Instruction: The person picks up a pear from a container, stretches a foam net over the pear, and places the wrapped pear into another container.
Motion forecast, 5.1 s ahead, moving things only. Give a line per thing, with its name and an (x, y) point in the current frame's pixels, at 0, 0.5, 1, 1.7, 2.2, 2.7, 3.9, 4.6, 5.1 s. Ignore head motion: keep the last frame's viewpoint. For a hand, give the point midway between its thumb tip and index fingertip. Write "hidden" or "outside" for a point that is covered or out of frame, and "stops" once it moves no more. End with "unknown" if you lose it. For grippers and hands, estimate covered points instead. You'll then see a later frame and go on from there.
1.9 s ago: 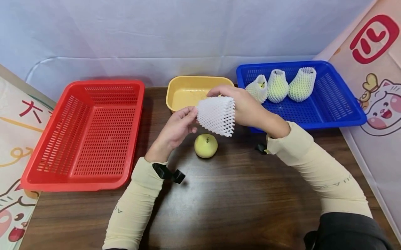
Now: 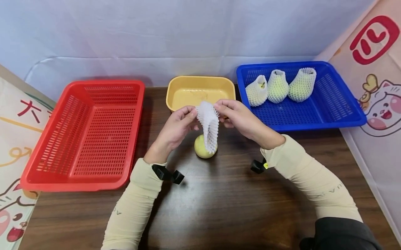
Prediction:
white foam net sleeve: (209, 124) (212, 115) (208, 118) (209, 127) (208, 137) (208, 144) (209, 150) (208, 146) (209, 146)
left hand: (202, 113) (196, 107) (196, 105) (197, 115) (198, 126) (198, 135) (199, 139) stops
right hand: (219, 109) (221, 109) (218, 111) (219, 120) (218, 130) (221, 139) stops

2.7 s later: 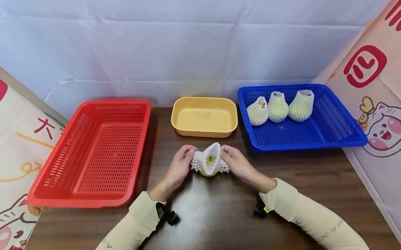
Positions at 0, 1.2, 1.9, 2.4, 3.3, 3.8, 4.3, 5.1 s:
left hand: (201, 151) (202, 155) (201, 157) (203, 158) (213, 163) (213, 165) (210, 165) (214, 165)
right hand: (223, 155) (223, 156) (225, 156) (225, 156) (219, 161) (217, 165) stops

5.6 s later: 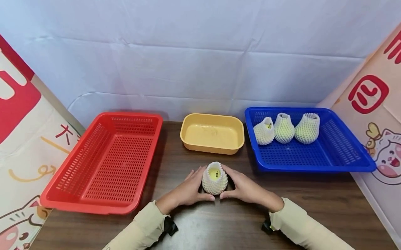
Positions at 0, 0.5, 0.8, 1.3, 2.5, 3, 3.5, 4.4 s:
white foam net sleeve: (214, 179) (214, 179) (214, 180) (214, 180) (213, 162) (213, 161) (211, 159) (215, 157)
yellow-green pear: (214, 181) (214, 180) (214, 180) (214, 180) (214, 165) (214, 163) (210, 161) (215, 159)
left hand: (217, 180) (219, 178) (218, 180) (217, 179) (215, 160) (217, 161) (214, 160) (210, 156)
right hand: (223, 179) (221, 179) (223, 180) (221, 179) (223, 166) (226, 167) (225, 166) (226, 156)

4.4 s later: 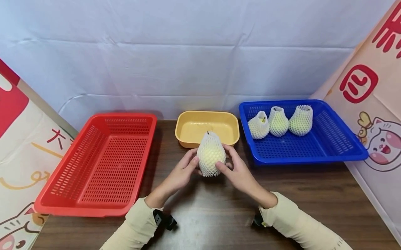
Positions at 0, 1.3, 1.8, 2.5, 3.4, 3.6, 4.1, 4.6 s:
white foam net sleeve: (211, 154) (211, 152) (210, 151) (209, 152) (213, 156) (213, 158) (217, 158) (238, 142)
yellow-green pear: (211, 156) (211, 153) (210, 153) (209, 153) (213, 158) (213, 159) (217, 159) (237, 144)
left hand: (206, 153) (203, 154) (201, 152) (203, 152) (208, 159) (209, 160) (212, 159) (216, 145)
right hand: (221, 153) (228, 150) (228, 151) (224, 152) (218, 156) (218, 159) (221, 158) (242, 140)

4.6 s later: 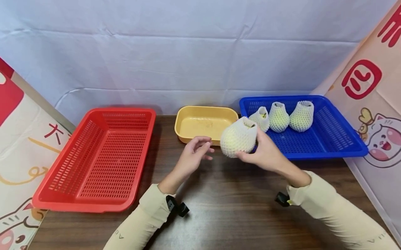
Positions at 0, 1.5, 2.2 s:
white foam net sleeve: (239, 138) (271, 138) (265, 140)
yellow-green pear: (237, 140) (271, 140) (265, 142)
left hand: (216, 142) (261, 152) (260, 152)
right hand: (243, 137) (274, 139) (268, 142)

